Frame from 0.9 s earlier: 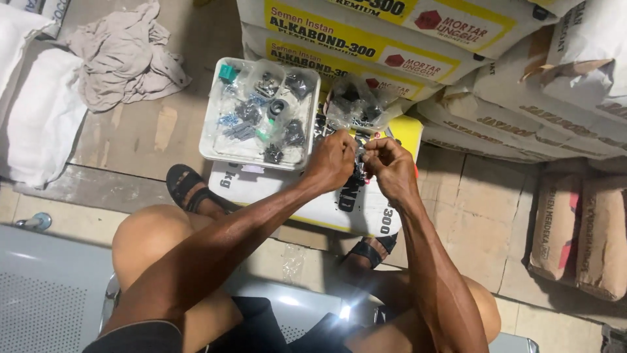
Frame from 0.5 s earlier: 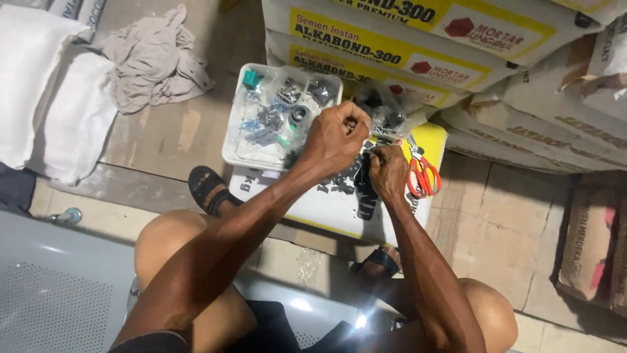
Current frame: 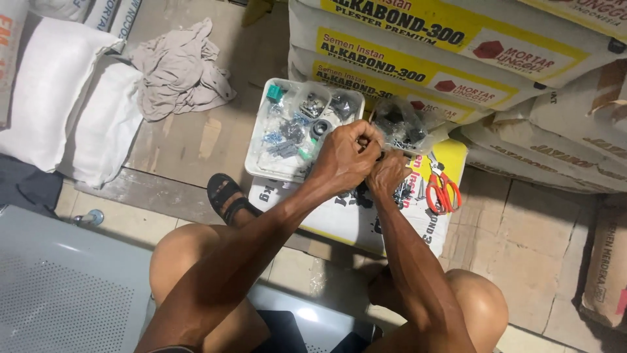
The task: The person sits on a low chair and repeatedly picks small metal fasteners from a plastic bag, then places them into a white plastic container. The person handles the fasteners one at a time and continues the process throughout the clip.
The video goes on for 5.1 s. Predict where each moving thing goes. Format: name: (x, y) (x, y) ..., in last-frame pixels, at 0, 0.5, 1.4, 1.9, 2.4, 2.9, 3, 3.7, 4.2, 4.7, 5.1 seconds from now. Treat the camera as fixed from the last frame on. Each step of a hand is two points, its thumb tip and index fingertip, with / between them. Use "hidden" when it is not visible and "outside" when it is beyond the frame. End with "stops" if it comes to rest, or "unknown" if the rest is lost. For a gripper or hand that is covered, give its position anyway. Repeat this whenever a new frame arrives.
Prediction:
small metal nail: (363, 142) (367, 148) (419, 181) (390, 201) (416, 186) (426, 181) (428, 181) (393, 154) hidden hidden hidden
small black clip fastener: hidden (394, 163) (436, 186) (400, 207) (422, 190) (435, 200) (436, 202) hidden hidden hidden hidden
left hand: (375, 142)/(383, 140) (379, 143)/(386, 142) (413, 185)/(416, 188) (385, 200)/(388, 206) (415, 191)/(414, 186) (417, 178)/(419, 182) (418, 178)/(420, 182) (390, 161)/(388, 144) (375, 197)/(373, 191) (383, 188)/(379, 192) (426, 175)/(419, 171)
right hand: (382, 157)/(381, 157) (384, 165)/(388, 165) (434, 188)/(438, 182) (402, 208)/(405, 202) (420, 200)/(424, 189) (435, 207)/(441, 200) (436, 207)/(442, 202) (415, 193)/(415, 190) (375, 166)/(378, 164) (421, 181)/(419, 179) (428, 186)/(420, 184)

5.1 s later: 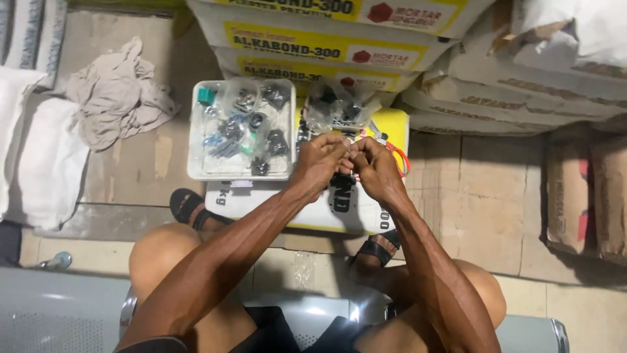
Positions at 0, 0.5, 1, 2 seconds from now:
small black clip fastener: (351, 150) (348, 149) (337, 147) (356, 160)
left hand: (349, 142)/(346, 141) (347, 143)/(343, 151) (338, 158)/(340, 159) (350, 165)/(352, 164)
right hand: (355, 153)/(349, 152) (348, 154)/(343, 153) (339, 147)/(338, 146) (358, 171)/(358, 173)

